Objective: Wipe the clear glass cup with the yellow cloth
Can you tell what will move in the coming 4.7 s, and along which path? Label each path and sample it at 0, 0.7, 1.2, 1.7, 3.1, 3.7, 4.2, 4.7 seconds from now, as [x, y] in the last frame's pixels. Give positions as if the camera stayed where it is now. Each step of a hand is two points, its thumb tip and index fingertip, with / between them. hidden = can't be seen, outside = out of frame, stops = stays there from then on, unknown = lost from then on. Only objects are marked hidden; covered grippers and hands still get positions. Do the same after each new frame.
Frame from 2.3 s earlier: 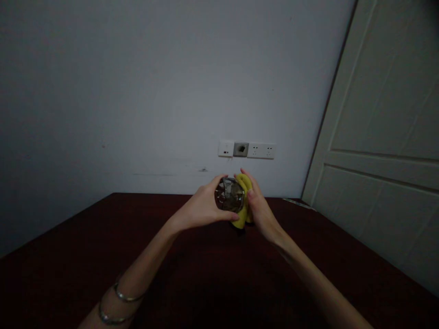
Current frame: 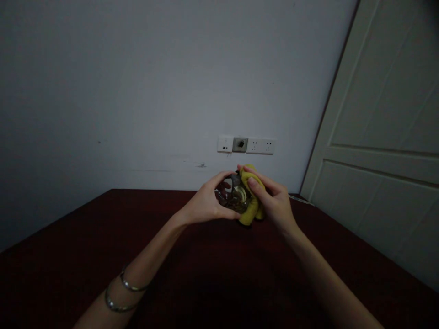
clear faceted glass cup: [231, 193] [226, 184] [229, 186] [229, 185] [231, 185] [236, 185] [240, 182] [234, 189]
yellow cloth: [252, 197] [245, 183] [249, 185] [251, 188] [252, 188] [256, 189] [257, 186] [250, 190]
left hand: [243, 217]/[239, 174] [245, 205]/[240, 180] [245, 208]/[242, 179] [243, 208]/[241, 179] [249, 207]/[236, 175] [249, 201]/[245, 183] [242, 213]/[232, 173] [243, 216]/[236, 172]
right hand: [246, 181]/[241, 169] [238, 191]/[233, 178] [244, 188]/[242, 173] [244, 189]/[241, 176] [247, 183]/[243, 170] [251, 199]/[246, 166] [239, 192]/[250, 159] [241, 183]/[241, 164]

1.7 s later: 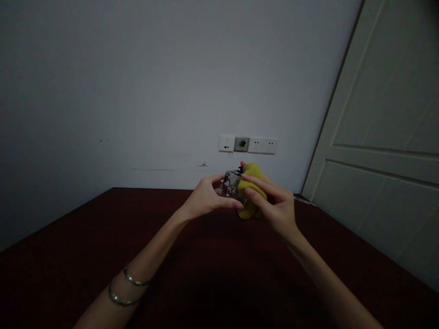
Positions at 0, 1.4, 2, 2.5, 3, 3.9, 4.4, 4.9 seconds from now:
clear faceted glass cup: [230, 186] [232, 185] [237, 186] [241, 182] [235, 190] [234, 189] [235, 191] [235, 193]
left hand: [244, 209]/[242, 180] [250, 208]/[237, 175] [250, 202]/[246, 184] [243, 214]/[233, 173] [244, 217]/[237, 172] [248, 213]/[238, 173] [241, 209]/[236, 172] [248, 215]/[241, 178]
right hand: [245, 190]/[242, 177] [248, 184]/[244, 171] [252, 200]/[247, 166] [240, 193]/[251, 160] [243, 184]/[242, 164] [249, 180]/[246, 169] stops

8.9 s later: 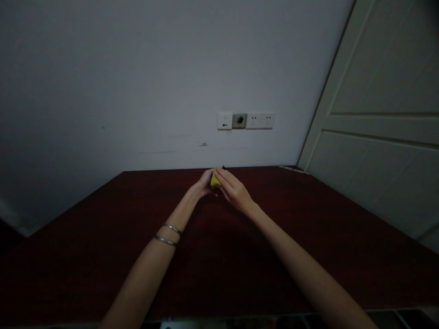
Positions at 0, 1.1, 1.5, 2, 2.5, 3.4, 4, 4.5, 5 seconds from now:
yellow cloth: [215, 179] [224, 178] [217, 185] [224, 174] [211, 186] [224, 181] [227, 180] [223, 184] [215, 191]
right hand: [220, 186]/[213, 172] [227, 184]/[222, 172] [222, 191]/[214, 180] [225, 181]/[221, 168] [212, 194]/[209, 178] [221, 186]/[220, 172] [225, 184]/[225, 171] [222, 188]/[220, 174] [215, 196]/[211, 182]

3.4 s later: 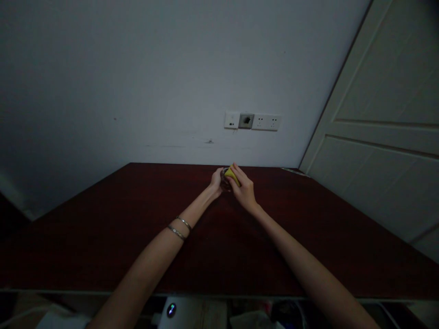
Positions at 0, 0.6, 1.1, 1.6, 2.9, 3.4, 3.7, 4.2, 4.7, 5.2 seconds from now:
yellow cloth: [232, 175] [234, 174] [230, 177] [223, 183] [231, 177] [231, 178] [222, 184] [233, 177] [240, 180] [226, 179]
right hand: [229, 179]/[229, 166] [233, 178]/[233, 165] [229, 181]/[228, 168] [223, 187]/[219, 174] [231, 184]/[228, 171] [230, 185]/[227, 173] [224, 190]/[220, 178] [232, 181]/[229, 171] [238, 174]/[237, 167] [230, 185]/[225, 172]

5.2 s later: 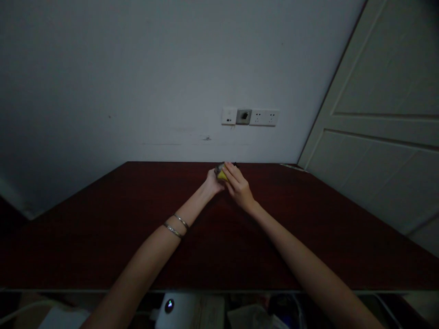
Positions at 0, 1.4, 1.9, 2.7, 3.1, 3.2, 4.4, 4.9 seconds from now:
clear faceted glass cup: [220, 172] [220, 171] [223, 167] [239, 175] [239, 182] [238, 180] [240, 186] [234, 178]
yellow cloth: [222, 175] [233, 175] [225, 172] [243, 177] [245, 187] [244, 187] [246, 190] [245, 182]
left hand: [222, 169]/[228, 164] [218, 165]/[225, 163] [222, 164]/[227, 162] [240, 166]/[243, 166] [243, 188]/[246, 171] [242, 188]/[244, 167] [241, 198]/[243, 165] [240, 188]/[235, 174]
right hand: [226, 181]/[221, 168] [228, 171]/[227, 162] [226, 177]/[223, 164] [242, 162]/[240, 162] [241, 169]/[238, 171] [240, 169]/[237, 171] [238, 172]/[236, 173] [243, 169]/[239, 171]

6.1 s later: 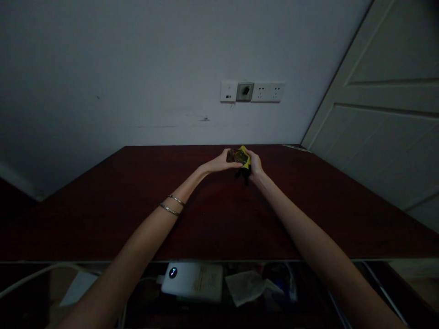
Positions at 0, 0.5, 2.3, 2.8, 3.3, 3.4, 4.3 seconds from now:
clear faceted glass cup: [236, 157] [231, 156] [223, 161] [231, 161] [225, 160] stops
yellow cloth: [246, 160] [241, 159] hidden [241, 160] [237, 161] [238, 161] hidden
left hand: [240, 167]/[237, 151] [235, 164]/[229, 149] [229, 164]/[221, 156] [233, 169]/[230, 158] [231, 165]/[224, 154] [232, 165]/[227, 156] [232, 167]/[222, 152]

